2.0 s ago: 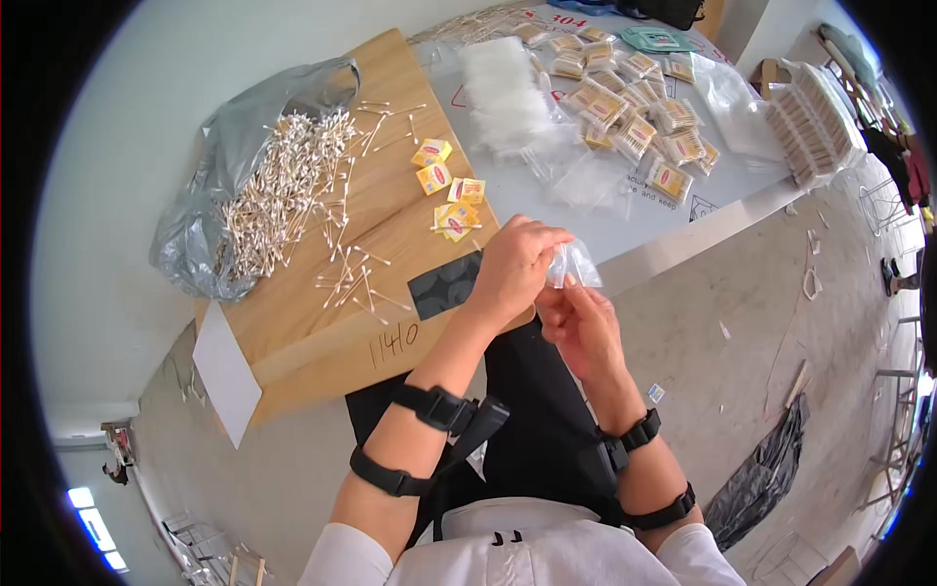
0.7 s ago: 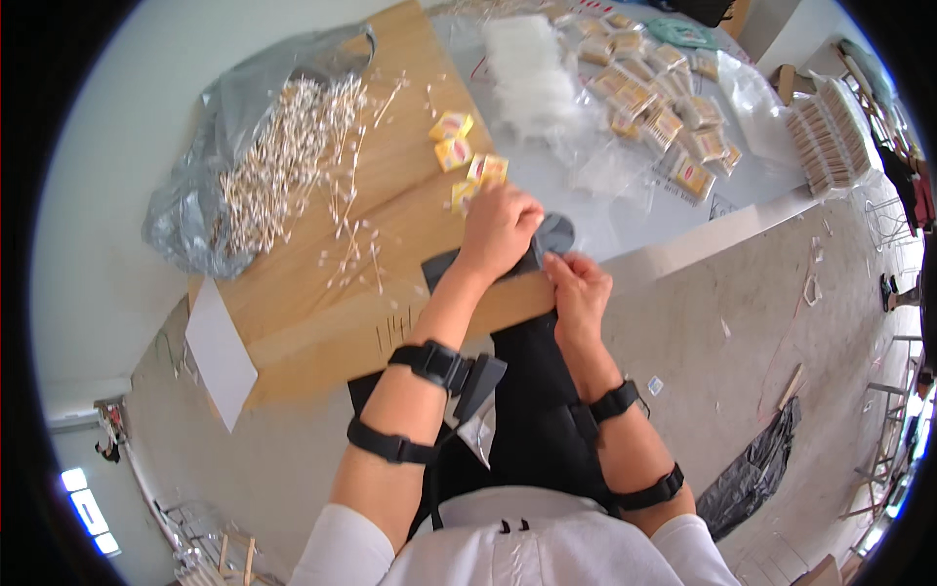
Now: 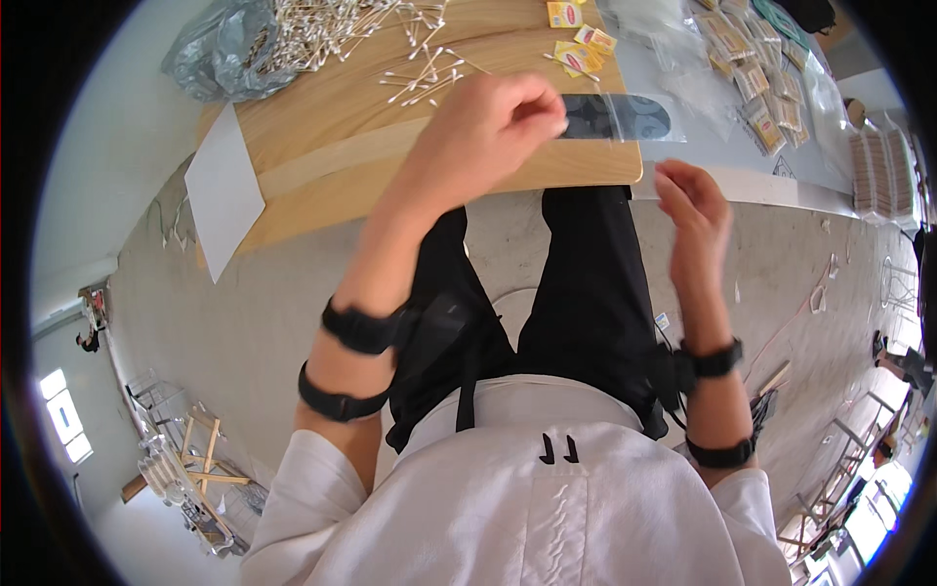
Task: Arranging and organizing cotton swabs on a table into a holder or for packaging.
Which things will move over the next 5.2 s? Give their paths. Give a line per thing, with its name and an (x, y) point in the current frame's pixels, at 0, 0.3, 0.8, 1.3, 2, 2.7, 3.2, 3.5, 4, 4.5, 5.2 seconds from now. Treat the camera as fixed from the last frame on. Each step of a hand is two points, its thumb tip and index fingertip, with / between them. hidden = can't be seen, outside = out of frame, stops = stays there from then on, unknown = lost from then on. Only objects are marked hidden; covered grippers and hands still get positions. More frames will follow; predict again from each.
loose heap of cotton swabs: (340, 21) (340, 21) (340, 21) (340, 21) (484, 242) (483, 257) (499, 208) stops
left hand: (553, 132)/(550, 126) outside unknown
right hand: (657, 180)/(662, 175) outside unknown

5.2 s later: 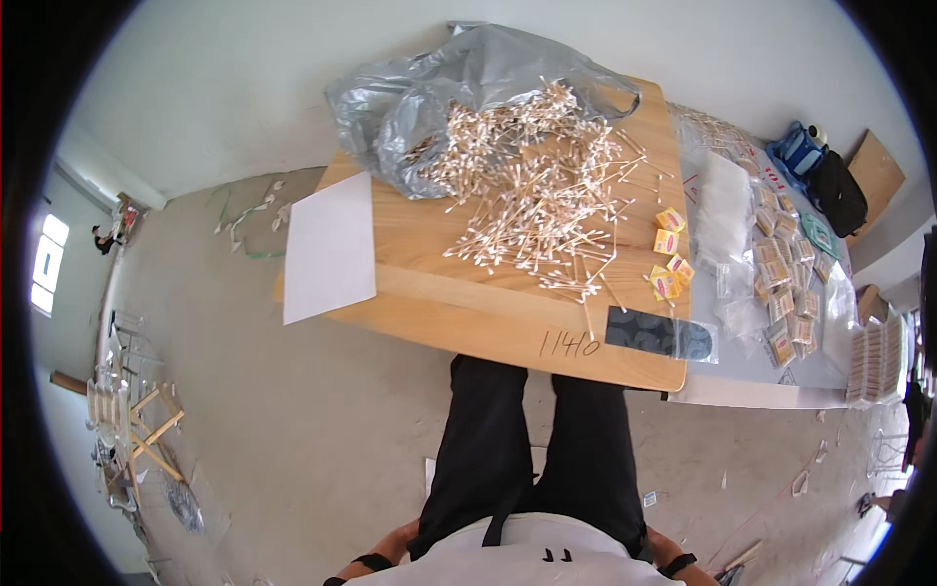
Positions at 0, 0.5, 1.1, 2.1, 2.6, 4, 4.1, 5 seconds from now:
loose heap of cotton swabs: (530, 227) (530, 227) (530, 227) (471, 281) (466, 248) stops
left hand: (439, 506)/(445, 497) (430, 529)/(435, 518) (415, 541)/(420, 529) (503, 348)/(505, 311) (477, 355)/(490, 330) (480, 346)/(474, 326) (481, 348)/(474, 328) (491, 374)/(484, 348)
right hand: (630, 536)/(626, 522) (573, 550)/(569, 535) (600, 543)/(590, 531) (528, 382)/(537, 361) (544, 385)/(549, 370) (522, 377)/(527, 373) stops

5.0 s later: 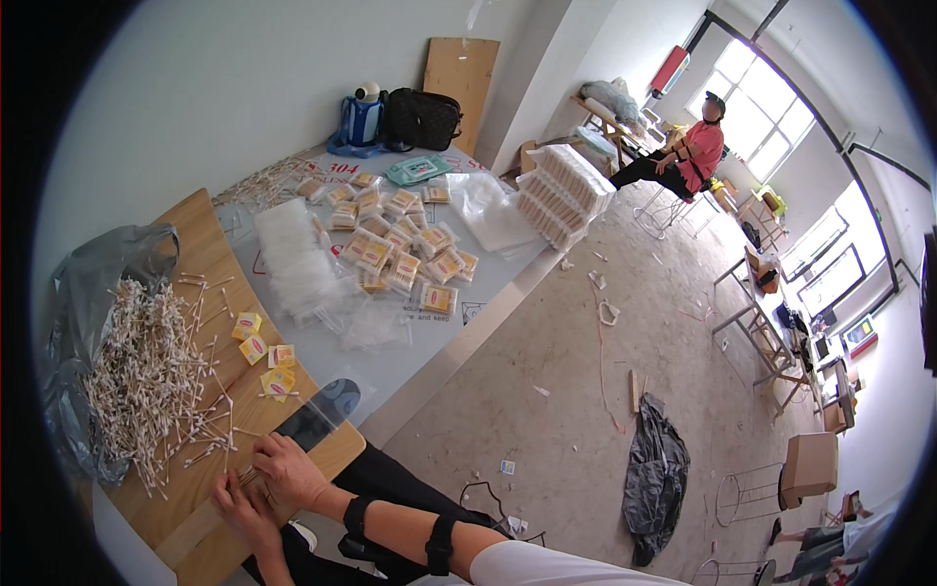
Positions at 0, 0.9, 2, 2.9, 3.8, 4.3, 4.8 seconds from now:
left hand: (250, 488)/(228, 473) (276, 489)/(239, 465) (285, 482)/(249, 460) (280, 481)/(243, 466) (290, 482)/(256, 462) (259, 476)/(249, 474) (288, 482)/(261, 472)

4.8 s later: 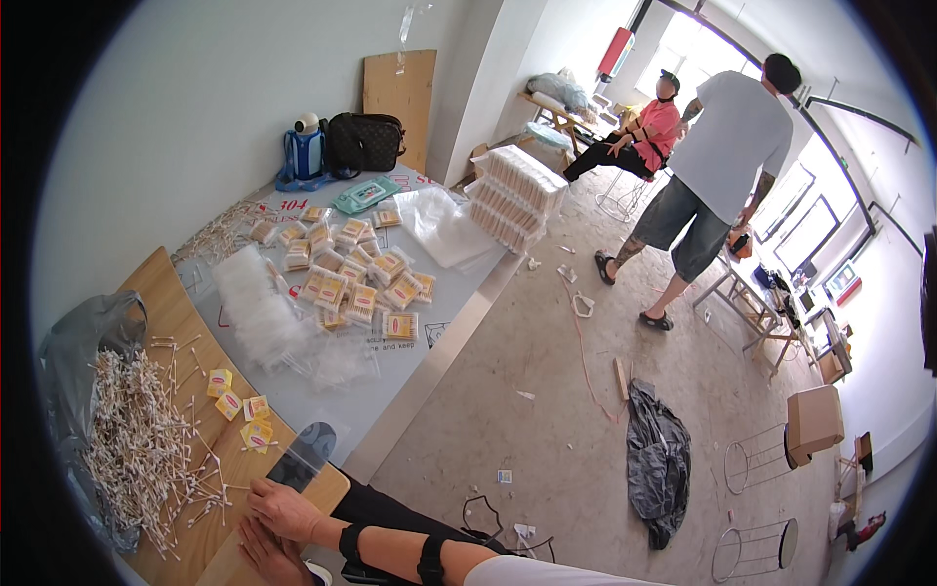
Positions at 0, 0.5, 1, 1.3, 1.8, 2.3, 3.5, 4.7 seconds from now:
left hand: (284, 529)/(257, 523) (255, 522)/(243, 516) (243, 523)/(239, 523) (257, 528)/(245, 520) (283, 522)/(250, 506) (250, 534)/(222, 514) (234, 512)/(223, 509) (239, 513)/(234, 516)
right hand: (259, 513)/(263, 507) (260, 517)/(264, 511) (261, 519)/(265, 512) (262, 520)/(264, 512) (261, 508)/(257, 499) (279, 499)/(260, 488) (281, 519)/(257, 502) (276, 525)/(264, 519)

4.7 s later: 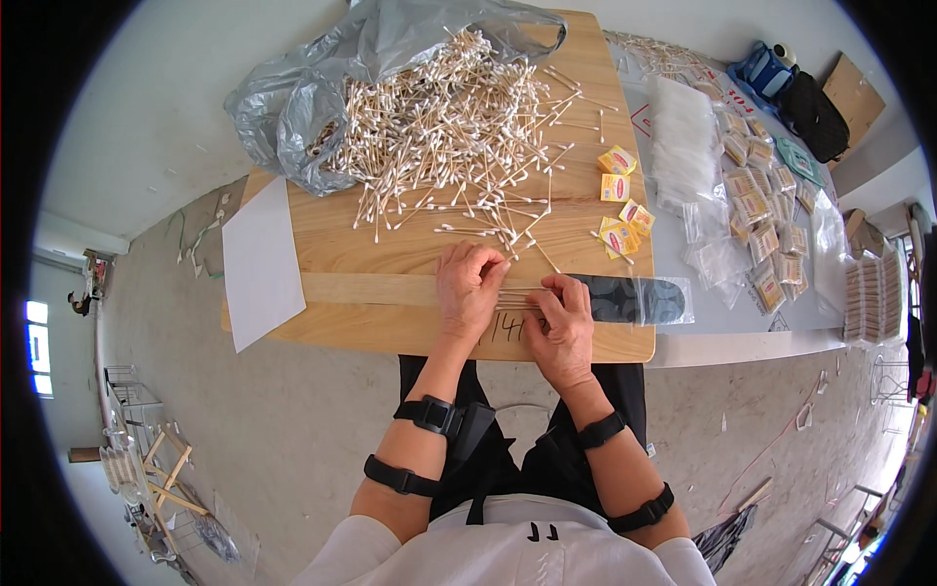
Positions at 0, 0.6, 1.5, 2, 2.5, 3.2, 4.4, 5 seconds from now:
left hand: (505, 267)/(498, 265) (510, 280)/(509, 273) (485, 272)/(487, 258) (460, 244)/(461, 229) (479, 276)/(475, 270) (487, 265)/(483, 261) (499, 319)/(507, 290) (501, 322)/(499, 304)
right hand: (536, 314)/(537, 299) (544, 312)/(548, 293) (560, 279)/(564, 275) (545, 300)/(548, 297) (545, 301)/(549, 298) (538, 298)/(539, 278) (540, 331)/(544, 319) (541, 329)/(544, 320)

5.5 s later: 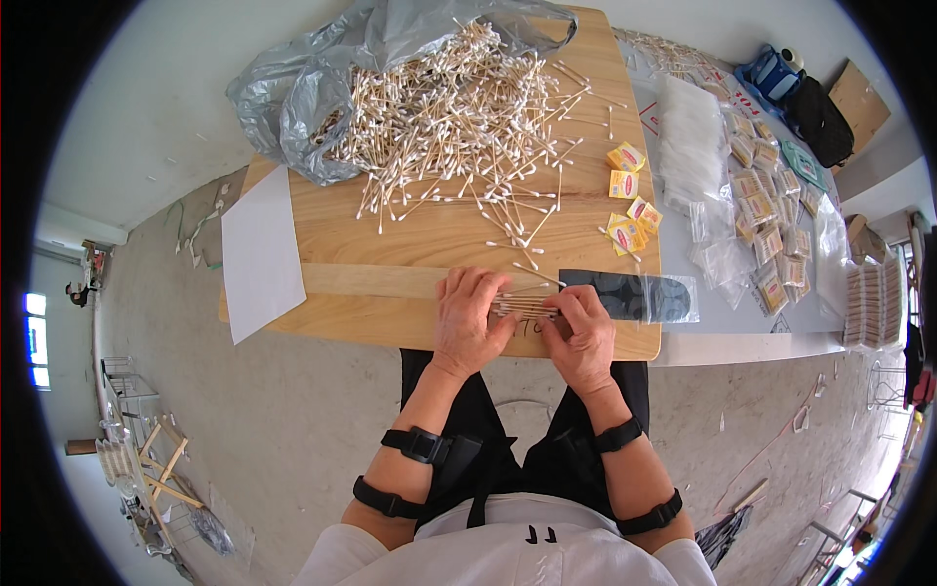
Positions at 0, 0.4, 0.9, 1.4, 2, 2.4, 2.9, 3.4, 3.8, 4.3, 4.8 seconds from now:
aligned bundle of cotton swabs: (526, 306) (528, 307) (526, 311) (525, 309) (525, 308) (510, 308) (532, 300) (527, 305) (532, 300) (549, 283) (543, 283)
left hand: (511, 315)/(510, 293) (517, 320)/(514, 292) (520, 317)/(517, 283) (522, 314)/(510, 273) (520, 313)/(508, 271) (511, 308)/(499, 274) (526, 310)/(512, 261) (526, 312)/(510, 269) (529, 315)/(513, 265) (556, 290)/(535, 244) (520, 250)/(516, 224)
right hand: (547, 322)/(550, 309) (562, 285)/(566, 273) (541, 257)/(544, 251) (540, 266)/(549, 259) (554, 276)/(558, 271) (496, 256)/(503, 252) (558, 244)/(557, 239) (526, 271)/(530, 266) (554, 204)/(559, 204) (594, 281)/(594, 265) (584, 270)/(576, 248)

